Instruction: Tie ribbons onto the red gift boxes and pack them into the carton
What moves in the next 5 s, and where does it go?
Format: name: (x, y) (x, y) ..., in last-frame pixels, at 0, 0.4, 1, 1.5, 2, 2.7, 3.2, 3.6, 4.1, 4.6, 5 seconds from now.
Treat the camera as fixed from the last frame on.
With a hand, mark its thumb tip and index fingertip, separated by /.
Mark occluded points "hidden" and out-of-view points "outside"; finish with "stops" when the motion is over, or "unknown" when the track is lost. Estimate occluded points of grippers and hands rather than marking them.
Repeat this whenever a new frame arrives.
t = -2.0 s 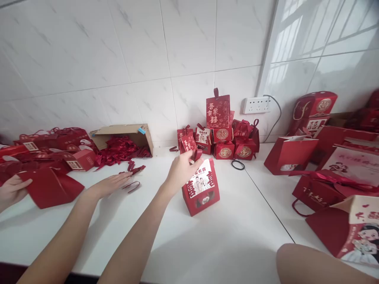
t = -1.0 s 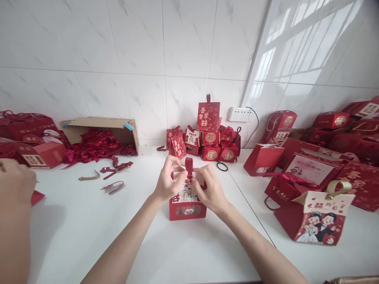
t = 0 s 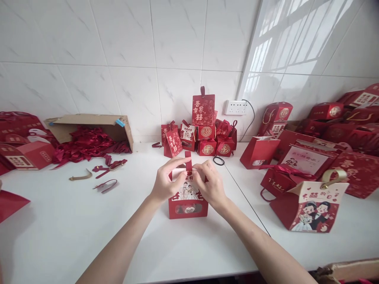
red window gift box with red loop handle: (188, 196) (189, 195) (189, 196) (189, 197) (190, 197) (190, 198) (191, 197) (191, 197) (191, 198) (204, 165) (206, 163)
left hand: (185, 171)/(192, 160) (186, 170)/(191, 160) (187, 170)/(193, 160) (187, 170)/(191, 161) (189, 172)/(192, 161) (189, 172)/(192, 162) (190, 172)/(193, 163) (190, 172)/(192, 162) (190, 170)/(191, 158) (187, 171)/(178, 153) (193, 180)/(183, 158)
right hand: (195, 170)/(192, 171) (196, 169)/(193, 173) (196, 171)/(193, 172) (196, 170)/(195, 175) (198, 171)/(195, 175) (198, 171)/(197, 176) (198, 171)/(197, 175) (198, 171)/(197, 175) (197, 170)/(195, 175) (229, 154)/(227, 159) (225, 155)/(224, 152)

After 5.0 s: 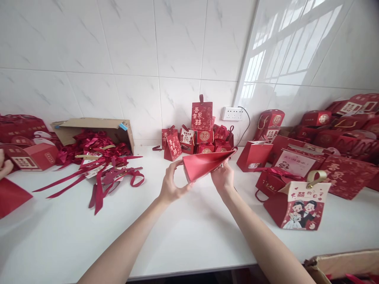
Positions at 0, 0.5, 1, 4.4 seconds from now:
red window gift box with red loop handle: (204, 165) (206, 170) (203, 167) (198, 174)
right hand: (222, 157)/(221, 155) (219, 160)/(220, 155) (218, 155)/(222, 154) (215, 159)/(209, 167)

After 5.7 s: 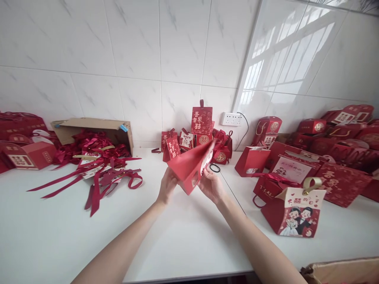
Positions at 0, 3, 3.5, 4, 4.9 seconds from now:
red window gift box with red loop handle: (192, 167) (183, 173) (187, 173) (186, 173) (299, 245)
right hand: (200, 169)/(200, 165) (197, 169)/(195, 161) (198, 170)/(197, 164) (197, 169)/(197, 164) (357, 253)/(321, 223)

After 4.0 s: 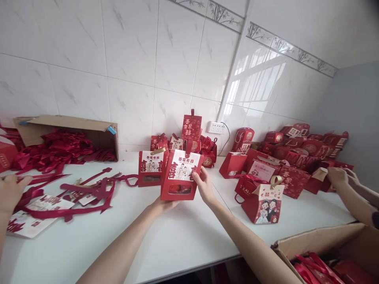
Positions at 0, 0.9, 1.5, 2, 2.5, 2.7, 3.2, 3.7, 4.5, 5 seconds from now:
red window gift box with red loop handle: (181, 175) (272, 222) (301, 247) (304, 250) (304, 251) (306, 252) (319, 249) (335, 248) (366, 244) (360, 253)
left hand: (186, 194)/(190, 182) (262, 266)/(250, 215) outside/(284, 247) outside/(278, 253) outside/(280, 253) outside/(287, 262) outside/(288, 246) outside/(300, 246) outside/(341, 273) (341, 275)/(298, 225)
right hand: (192, 171)/(191, 167) (302, 219)/(283, 205) (339, 242)/(317, 234) (349, 247)/(323, 233) (344, 245)/(320, 231) (349, 248)/(326, 235) (363, 243)/(328, 225) outside/(343, 217) outside/(349, 222) outside/(351, 240)

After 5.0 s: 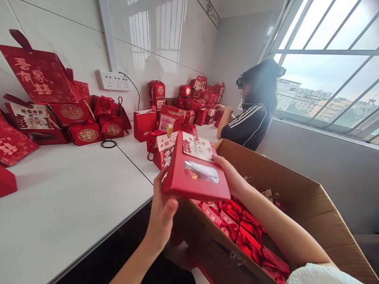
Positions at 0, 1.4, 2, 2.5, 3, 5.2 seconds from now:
red window gift box with red loop handle: (196, 167) (200, 180) (252, 171) (244, 177) (245, 174) hidden
left hand: (172, 196)/(170, 166) (184, 203)/(181, 176) (206, 207)/(204, 197) stops
right hand: (209, 154)/(198, 159) (214, 208)/(204, 180) (263, 174)/(266, 171) (247, 168)/(253, 177) (241, 161)/(248, 167) unknown

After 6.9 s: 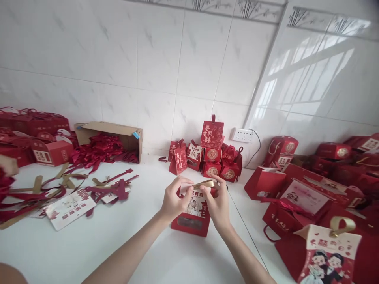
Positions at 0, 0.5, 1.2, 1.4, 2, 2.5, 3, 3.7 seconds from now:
red window gift box with gold loop handle: (192, 211) (193, 221) (191, 223) (191, 225) (191, 224) stops
left hand: (191, 186)/(192, 186) (201, 200)/(200, 193) (199, 195)/(206, 193) (197, 196)/(205, 190) (195, 199)/(203, 189) (197, 196)/(204, 189) (197, 193)/(202, 187) (198, 195)/(194, 185)
right hand: (202, 185)/(207, 179) (206, 190)/(210, 200) (206, 200)/(203, 200) (207, 200)/(200, 197) (207, 200)/(205, 201) (206, 197)/(206, 195) (205, 194)/(204, 198) (205, 195)/(202, 196)

